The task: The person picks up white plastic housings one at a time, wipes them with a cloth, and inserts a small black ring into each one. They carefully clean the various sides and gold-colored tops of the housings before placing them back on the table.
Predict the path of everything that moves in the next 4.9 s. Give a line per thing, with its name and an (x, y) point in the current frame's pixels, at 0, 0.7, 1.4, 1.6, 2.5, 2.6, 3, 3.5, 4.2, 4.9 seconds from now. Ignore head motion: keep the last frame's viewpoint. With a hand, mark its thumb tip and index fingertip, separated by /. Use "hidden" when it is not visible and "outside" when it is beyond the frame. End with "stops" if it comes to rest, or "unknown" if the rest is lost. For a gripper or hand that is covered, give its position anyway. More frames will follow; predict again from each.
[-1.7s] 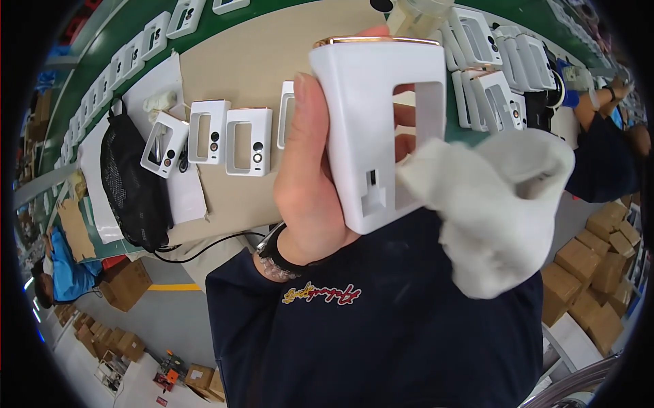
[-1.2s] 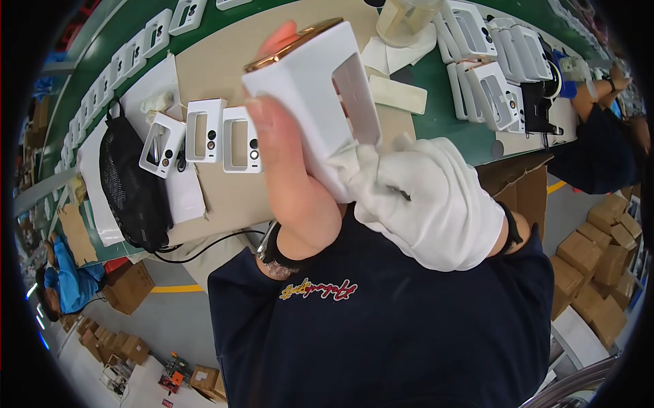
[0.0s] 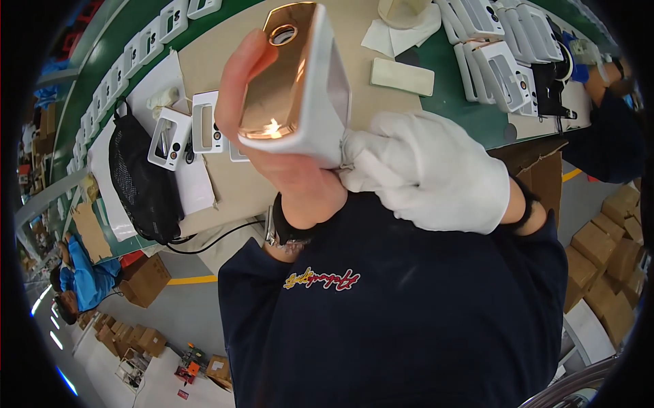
white plastic housing with gold top: (298, 90) (304, 85) (374, 104) (381, 109) (410, 134) (407, 114) (468, 69) outside (443, 20) (451, 26)
left hand: (262, 130)/(238, 31) (201, 104)/(251, 21) (304, 58)/(377, 41) (316, 59)/(390, 44) (371, 64)/(449, 66) (367, 56)/(431, 51) (486, 57)/outside (473, 118)/(483, 80) (440, 30)/(441, 24) (457, 47)/(442, 33)
right hand: (384, 178)/(360, 147) (418, 213)/(362, 148) (390, 180)/(368, 157) (442, 199)/(432, 187) (541, 89)/(527, 65) (551, 125)/(545, 93) (468, 104)/(489, 50) (498, 7)/(508, 23) (522, 50)/(492, 65) (480, 70)/(482, 48)

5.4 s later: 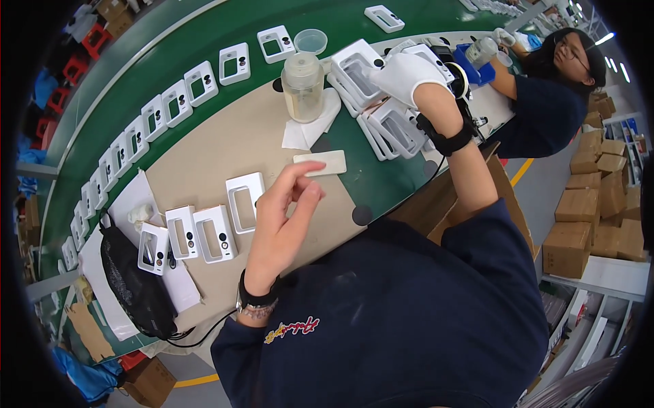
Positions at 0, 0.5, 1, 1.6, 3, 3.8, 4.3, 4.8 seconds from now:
white plastic housing with gold top: (360, 71) (347, 56) stops
white plastic housing with gold top: hidden hidden hidden hidden (248, 229) (273, 213) (291, 233) (300, 181)
white wiping cloth: hidden hidden hidden hidden (288, 130) (300, 187) (285, 201) (459, 93)
left hand: (321, 191)/(324, 163) (375, 350)/(437, 345) (482, 327)/(538, 269) (206, 154)/(215, 133) (245, 216)/(206, 177) (274, 219)/(236, 162) (286, 223)/(246, 170) (290, 169)/(261, 109)
right hand: (376, 70)/(398, 77) (398, 65)/(407, 68) (367, 182)/(368, 194) (358, 168)/(353, 164) (272, 138)/(257, 120) (280, 185)/(268, 180) (269, 211)/(271, 205) (474, 69)/(451, 67)

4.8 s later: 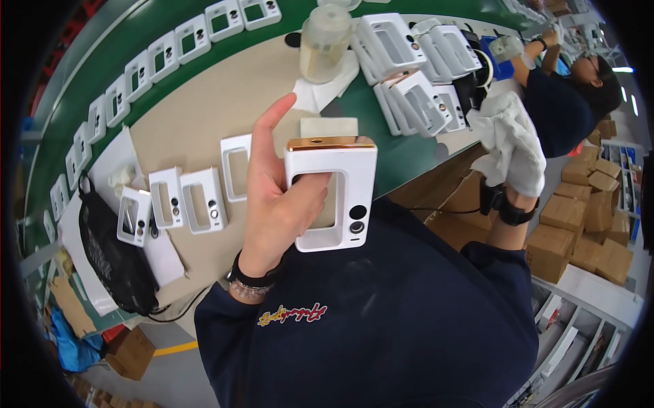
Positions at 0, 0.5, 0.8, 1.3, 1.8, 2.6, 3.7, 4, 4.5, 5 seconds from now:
white plastic housing with gold top: (331, 194) (314, 182) (307, 182) (306, 166) (286, 201) (358, 266) (361, 272) (363, 266) (262, 128) (246, 124)
white wiping cloth: (496, 133) (542, 63) (530, 48) (528, 36) (536, 43) (354, 224) (385, 240) (410, 236) (279, 197) (293, 125)
left hand: (323, 180)/(299, 100) (302, 173)/(285, 103) (296, 170)/(271, 107) (297, 160)/(273, 100) (283, 187)/(271, 126) (342, 243)/(367, 223) (341, 252)/(365, 239) (333, 251)/(360, 226) (250, 124)/(241, 129) (240, 132)/(202, 107)
right hand: (519, 118)/(496, 104) (544, 49)/(545, 46) (531, 45)/(534, 48) (530, 45)/(529, 42) (532, 50)/(527, 43) (390, 232)/(385, 217) (410, 248)/(403, 236) (414, 277)/(419, 259) (312, 191)/(312, 171) (310, 79)/(287, 82)

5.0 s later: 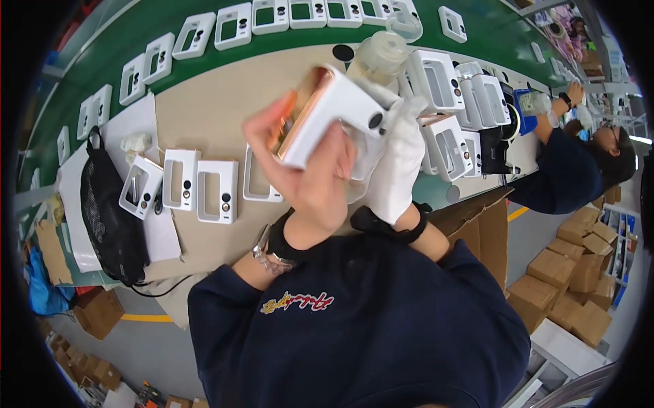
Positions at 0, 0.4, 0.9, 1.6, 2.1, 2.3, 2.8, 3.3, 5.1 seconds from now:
white plastic housing with gold top: (332, 122) (345, 105) (355, 158) outside outside stops
white plastic housing with gold top: (233, 27) (233, 27) (233, 27) (233, 27) (233, 27) (233, 27) (271, 75) (285, 81) (226, 312)
white wiping cloth: (373, 138) (412, 112) (316, 65) (404, 176) (426, 176) (389, 194) (399, 209) (443, 188) (366, 118)
left hand: (334, 127)/(301, 91) (325, 117)/(295, 74) (294, 103)/(361, 96) outside outside (272, 14)/(258, 2) (279, 47)/(278, 33) (282, 79)/(284, 85) (237, 120)/(277, 164)
right hand: (404, 108)/(375, 100) (434, 111)/(407, 89) (319, 102)/(305, 76) (399, 191)/(390, 150) (418, 181)/(414, 148) (394, 199)/(384, 165) (431, 190)/(404, 146) (468, 168)/(459, 125) (377, 103)/(346, 94)

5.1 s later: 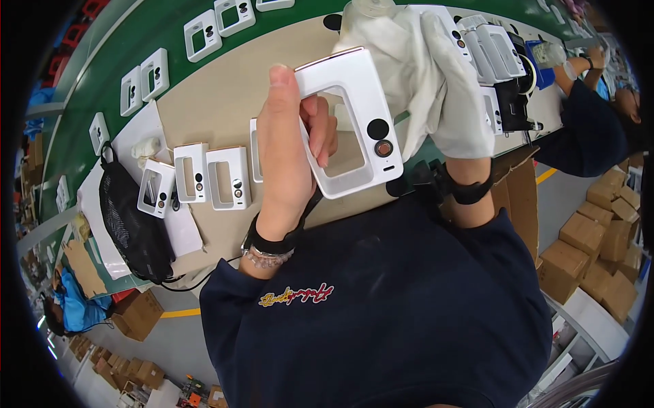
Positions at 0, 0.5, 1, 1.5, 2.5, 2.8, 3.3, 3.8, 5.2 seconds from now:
white plastic housing with gold top: (347, 122) (307, 56) (301, 70) (332, 62) (313, 93) (322, 91) (308, 96) outside outside
white wiping cloth: (393, 66) (362, 128) (379, 73) (379, 108) (395, 73) (400, 70) outside (384, 108) (278, 128)
left hand: (283, 70)/(320, 113) (225, 65)/(296, 69) (272, 74)/(326, 73) (266, 68)/(314, 56) (293, 75)/(312, 58) (342, 81)/(321, 44) (288, 78)/(326, 45) outside (296, 140)/(297, 122)
right hand: (402, 51)/(372, 50) (387, 72)/(345, 57) (367, 64)/(369, 25) (371, 131)/(374, 93) (415, 66)/(377, 61) (403, 61)/(364, 45) (338, 68)/(327, 25) (388, 150)/(373, 112) (296, 129)/(269, 103)

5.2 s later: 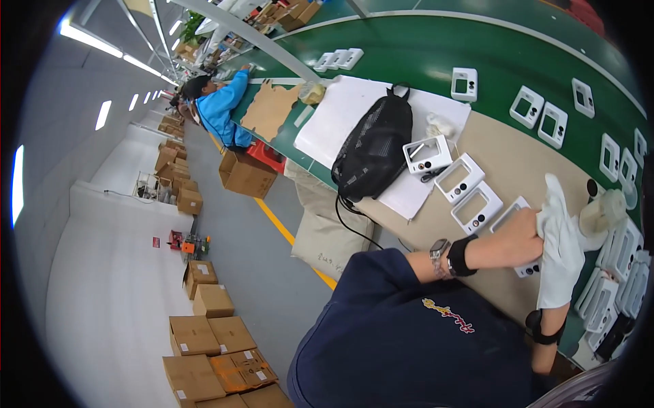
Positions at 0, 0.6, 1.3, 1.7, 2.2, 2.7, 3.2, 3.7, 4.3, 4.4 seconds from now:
white plastic housing with gold top: (531, 255) (555, 249) (565, 245) (555, 260) (545, 270) (545, 250) (533, 271) (506, 305) (515, 316) (512, 319)
white wiping cloth: (552, 224) (581, 237) (601, 232) (608, 244) (619, 208) (621, 198) (623, 250) (535, 322) (566, 292) (550, 310)
left hand: (553, 240)/(560, 232) (562, 249)/(566, 241) (571, 224)/(575, 216) (563, 242)/(568, 237) (551, 256)/(556, 253) (545, 239)/(552, 235) (540, 250)/(553, 250) (514, 297)/(523, 306) (516, 299)/(522, 307) (518, 303)/(522, 310)
right hand: (557, 235)/(560, 209) (585, 252)/(593, 234) (601, 233)/(589, 225) (609, 249)/(614, 243) (624, 225)/(622, 202) (626, 223)/(620, 199) (627, 252)/(627, 230) (524, 348)/(532, 322) (544, 317)/(548, 294) (534, 314)/(538, 293)

